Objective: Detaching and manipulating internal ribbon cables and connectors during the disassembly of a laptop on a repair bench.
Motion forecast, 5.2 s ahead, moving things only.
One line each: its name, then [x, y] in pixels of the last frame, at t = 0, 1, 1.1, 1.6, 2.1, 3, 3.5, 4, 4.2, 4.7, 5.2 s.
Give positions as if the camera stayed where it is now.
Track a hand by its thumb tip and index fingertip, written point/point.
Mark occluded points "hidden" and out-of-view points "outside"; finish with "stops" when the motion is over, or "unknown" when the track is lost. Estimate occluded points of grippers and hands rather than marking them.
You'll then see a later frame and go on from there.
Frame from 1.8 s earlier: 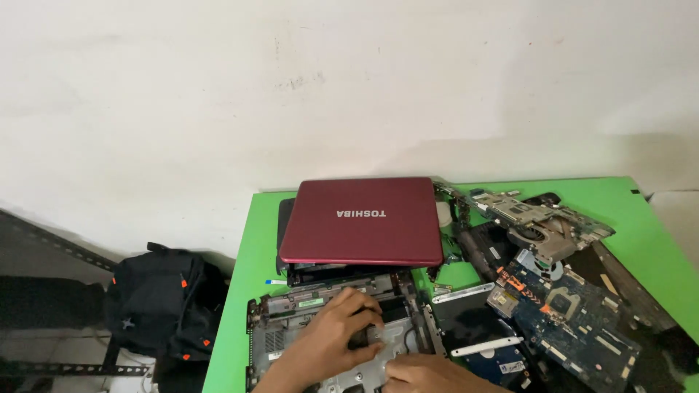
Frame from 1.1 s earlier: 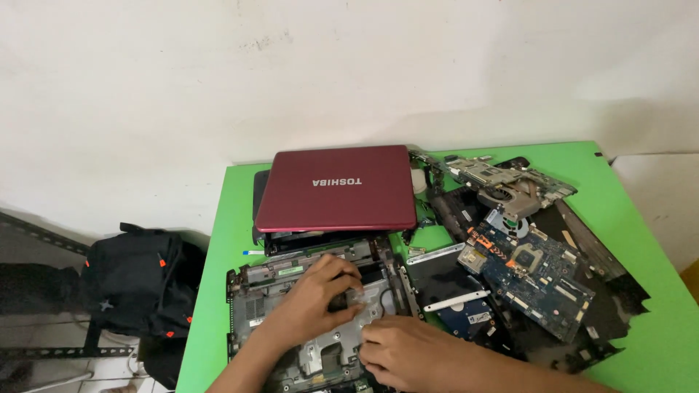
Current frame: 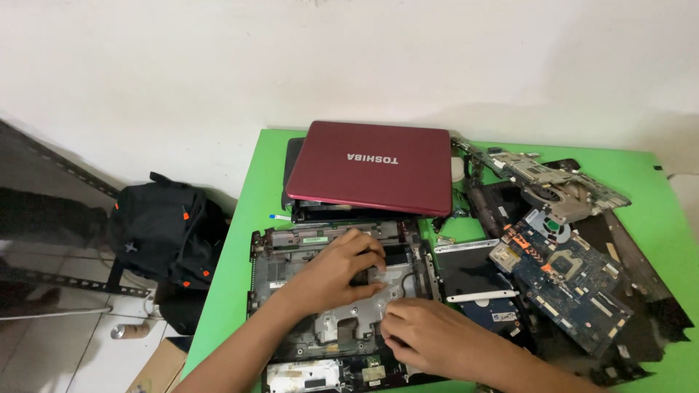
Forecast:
dark grey laptop bottom case: [344, 297] [350, 291] [355, 296] [406, 316] [413, 318] stops
small black cleaning pad: [395, 340] [429, 294] [442, 287] [450, 271] [475, 264] [463, 272] [460, 274] [470, 264] [463, 275] [447, 256] [454, 258]
left hand: [385, 287]/[382, 272] [355, 250]/[353, 219] [355, 249]/[356, 217] [409, 265]/[413, 243] [399, 273]/[411, 259] [402, 272]/[410, 264] [402, 272]/[411, 258] stops
right hand: [388, 344]/[393, 343] [409, 295]/[407, 298] [420, 286]/[416, 289] [435, 273]/[431, 270] [454, 253]/[451, 248] [447, 261]/[448, 256] [444, 264]/[444, 264] [453, 254]/[454, 253] [447, 264]/[448, 264] [433, 244]/[435, 246] [440, 247]/[442, 252]

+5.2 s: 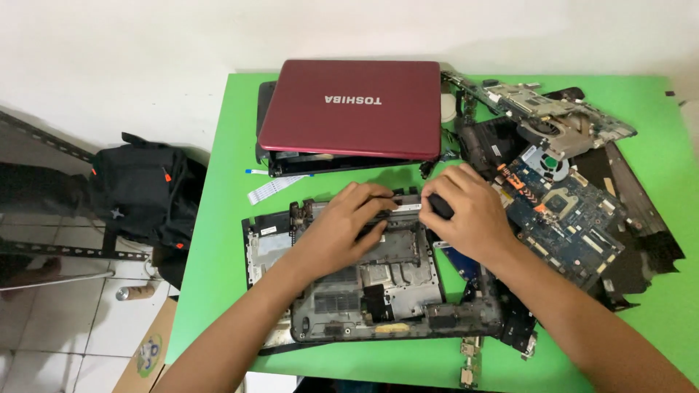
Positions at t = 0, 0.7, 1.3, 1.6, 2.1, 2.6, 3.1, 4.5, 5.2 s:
small black cleaning pad: [440, 205] [431, 221] [421, 203] [415, 216] [413, 221] [411, 208] [396, 232] [404, 209] [390, 207]
left hand: [386, 223]/[397, 208] [385, 224]/[393, 210] [380, 224]/[390, 207] [377, 221]/[385, 207] [362, 209]/[382, 202] [363, 215]/[371, 210] [371, 220]/[372, 208] [323, 231]/[323, 206] [329, 239]/[328, 208]
right hand: [425, 194]/[427, 199] [412, 211]/[414, 215] [409, 195]/[410, 194] [400, 208]/[403, 209] [395, 214]/[397, 215] [396, 207]/[402, 207] [376, 225]/[381, 226] [387, 198]/[385, 198] [373, 202]/[378, 201]

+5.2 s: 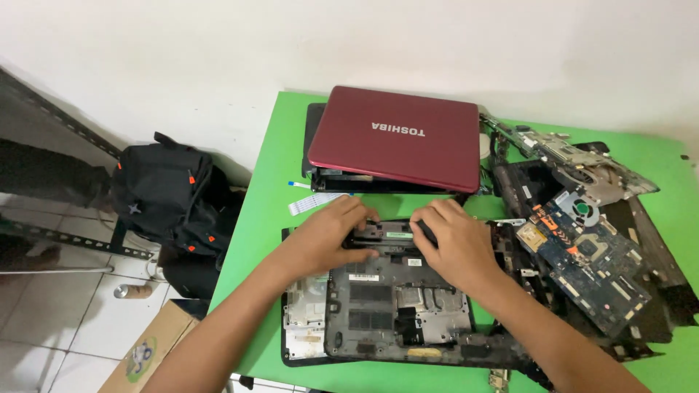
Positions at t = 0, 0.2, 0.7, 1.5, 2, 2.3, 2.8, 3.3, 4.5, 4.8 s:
small black cleaning pad: [428, 234] [414, 260] [419, 246] [420, 243] [420, 236] [411, 257] [409, 233] [409, 234] [403, 240] [384, 230]
left hand: [370, 258]/[371, 228] [372, 258]/[374, 226] [372, 258]/[371, 228] [372, 254]/[374, 223] [370, 255]/[373, 223] [372, 255]/[372, 225] [371, 256]/[373, 222] [372, 256]/[374, 223] [361, 244]/[359, 218] [358, 243]/[358, 215]
right hand: [412, 226]/[416, 226] [396, 253]/[403, 255] [401, 237]/[403, 237] [403, 232]/[405, 230] [404, 227]/[403, 225] [393, 250]/[396, 248] [397, 224]/[403, 224] [394, 224]/[394, 224] [384, 233]/[387, 232] [371, 223]/[373, 223]

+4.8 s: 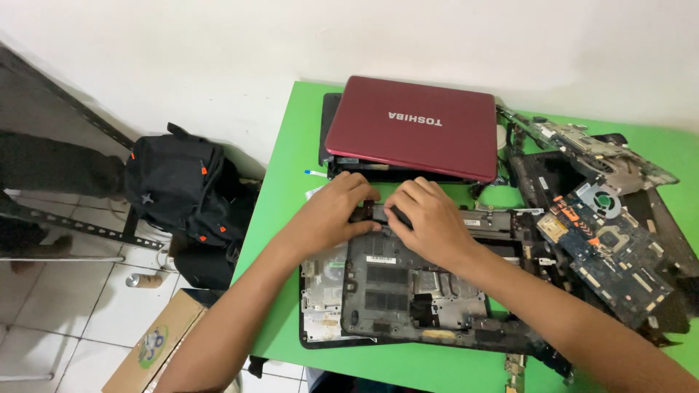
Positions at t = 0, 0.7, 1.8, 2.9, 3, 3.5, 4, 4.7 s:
small black cleaning pad: [401, 217] [399, 214] hidden [422, 238] [431, 236] [429, 230] [376, 226] [373, 258]
left hand: [375, 229]/[375, 202] [371, 231]/[374, 200] [367, 208]/[371, 207] [369, 211]/[373, 207] [369, 210]/[373, 207] [367, 206]/[369, 204] [359, 207]/[357, 203] [362, 205]/[360, 204]
right hand: [388, 210]/[390, 210] [383, 206]/[381, 204] [385, 235]/[388, 233] [415, 239]/[413, 234] [427, 239]/[426, 235] [416, 233]/[416, 231] [363, 222]/[364, 219] [360, 251]/[367, 257]

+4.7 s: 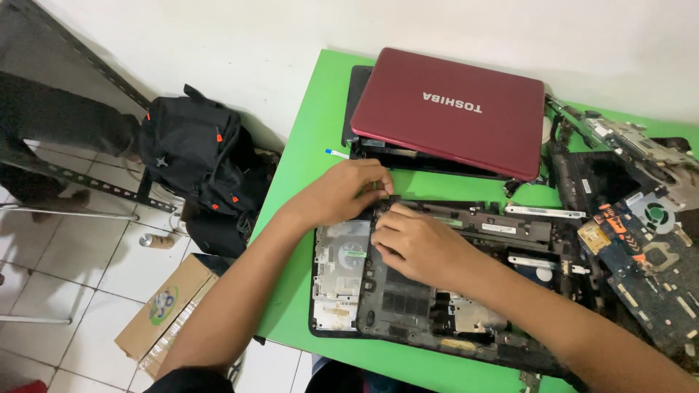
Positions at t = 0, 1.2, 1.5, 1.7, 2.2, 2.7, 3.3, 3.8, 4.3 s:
small black cleaning pad: [393, 252] [389, 257] [418, 244] [439, 241] hidden hidden hidden hidden [403, 287]
left hand: [385, 194]/[384, 193] [385, 194]/[385, 193] [402, 208]/[406, 199] [406, 209]/[417, 198] [422, 214]/[423, 207] [425, 213]/[430, 203] [418, 214]/[438, 210] stops
right hand: [379, 243]/[386, 250] [375, 254]/[374, 254] [400, 241]/[405, 235] [420, 235]/[416, 229] [404, 246]/[402, 243] [404, 244]/[406, 241] [390, 247]/[391, 244] [378, 284]/[384, 283] [377, 286]/[381, 289]

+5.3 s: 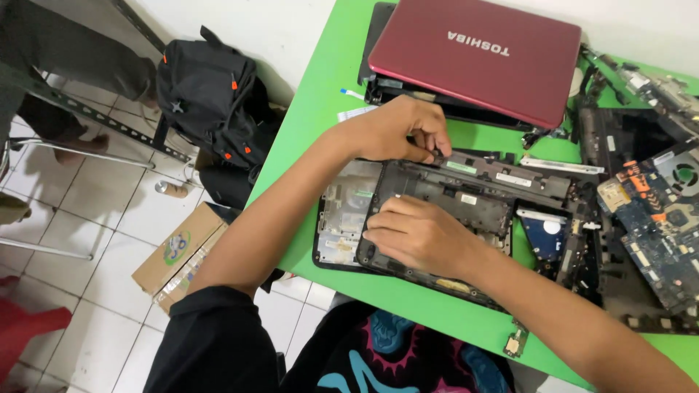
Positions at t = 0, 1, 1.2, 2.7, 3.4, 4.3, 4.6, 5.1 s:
small black cleaning pad: hidden [413, 215] [409, 210] [471, 192] [503, 211] [504, 222] [501, 219] [482, 218]
left hand: [431, 160]/[445, 150] [432, 159]/[447, 149] [431, 159]/[446, 151] [432, 161]/[443, 153] [443, 172]/[439, 154] stops
right hand: [368, 240]/[373, 240] [391, 205]/[391, 203] [386, 202]/[383, 199] [457, 191]/[453, 181] [495, 211]/[489, 206] [501, 233]/[491, 214] [496, 221]/[488, 215] [479, 210]/[477, 212]

